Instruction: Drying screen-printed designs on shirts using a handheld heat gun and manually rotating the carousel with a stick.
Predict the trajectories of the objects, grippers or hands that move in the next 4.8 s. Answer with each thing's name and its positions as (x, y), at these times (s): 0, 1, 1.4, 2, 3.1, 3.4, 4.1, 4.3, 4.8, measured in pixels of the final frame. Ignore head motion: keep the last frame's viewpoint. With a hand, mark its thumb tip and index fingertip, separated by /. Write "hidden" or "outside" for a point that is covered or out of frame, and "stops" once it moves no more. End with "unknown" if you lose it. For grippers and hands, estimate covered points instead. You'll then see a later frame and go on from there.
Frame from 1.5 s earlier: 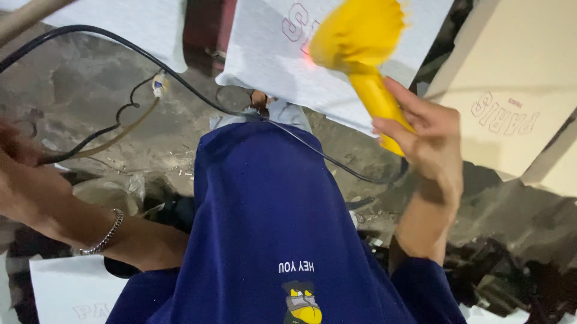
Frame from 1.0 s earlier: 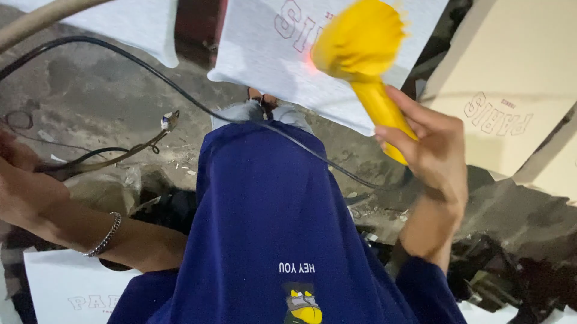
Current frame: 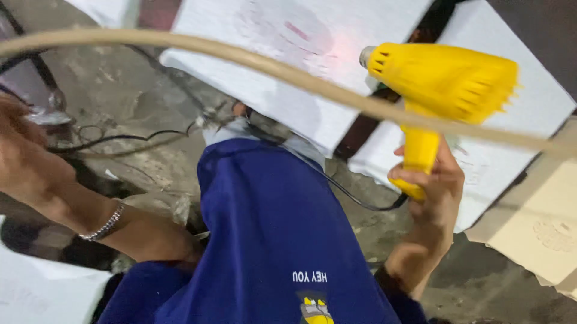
yellow heat gun: (435, 95) (359, 44) (300, 7) (402, 85) (371, 60) (392, 93) (299, 27) (350, 69) (362, 91)
thick beige power cable: (135, 37) outside outside outside outside outside outside outside outside
left hand: (5, 107)/(29, 122) outside outside outside outside outside outside outside outside
right hand: (395, 174)/(406, 144) (332, 125)/(366, 68) (285, 92)/(321, 38) (369, 155)/(405, 114) (350, 135)/(380, 89) (361, 162)/(397, 122) (292, 112)/(319, 57) (335, 143)/(366, 99) (341, 160)/(374, 121)

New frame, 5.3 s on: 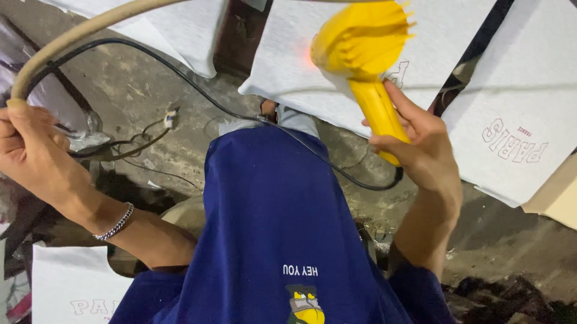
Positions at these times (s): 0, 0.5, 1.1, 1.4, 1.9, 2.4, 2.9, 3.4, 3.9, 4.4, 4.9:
yellow heat gun: (365, 59) (454, 95) (463, 85) (469, 92) outside outside outside outside outside outside outside
thick beige power cable: (77, 33) (84, 22) (76, 37) (142, 28) outside outside outside outside outside outside outside
left hand: (11, 106)/(43, 129) (20, 93)/(52, 116) (38, 111)/(66, 134) (18, 122)/(47, 139) outside outside outside outside outside outside outside
right hand: (369, 139)/(385, 82) (439, 163)/(467, 119) (451, 156)/(476, 113) (455, 168)/(464, 117) (273, 89)/(294, 22) (178, 6)/outside (158, 6)/outside outside (170, 28)/outside (219, 62)/(248, 4) outside

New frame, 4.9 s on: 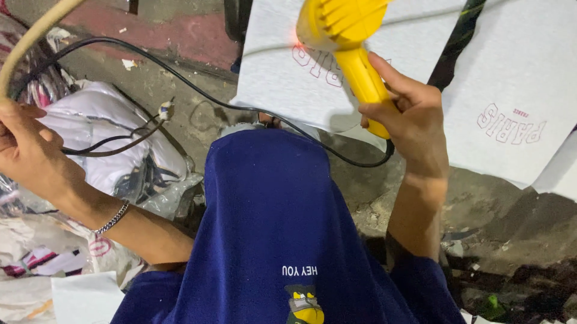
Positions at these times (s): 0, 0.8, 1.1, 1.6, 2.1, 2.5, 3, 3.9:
yellow heat gun: (347, 40) (449, 84) (412, 90) (334, 48) (431, 83) (403, 99) (345, 65) (446, 117)
thick beige power cable: (34, 34) (41, 3) (37, 5) (77, 43) (66, 25) (41, 11) (84, 50) (225, 14)
left hand: (1, 105)/(37, 120) (2, 82)/(41, 102) (7, 83)/(30, 108) (10, 118)/(35, 136) (16, 82)/(40, 103) (11, 79)/(45, 102) (25, 115)/(50, 131) (92, 78)/(88, 71)
right hand: (359, 106)/(371, 53) (439, 152)/(465, 109) (409, 158)/(431, 116) (351, 117)/(358, 64) (423, 150)/(447, 113) (405, 166)/(423, 129) (360, 133)/(369, 86) (424, 176)/(451, 142)

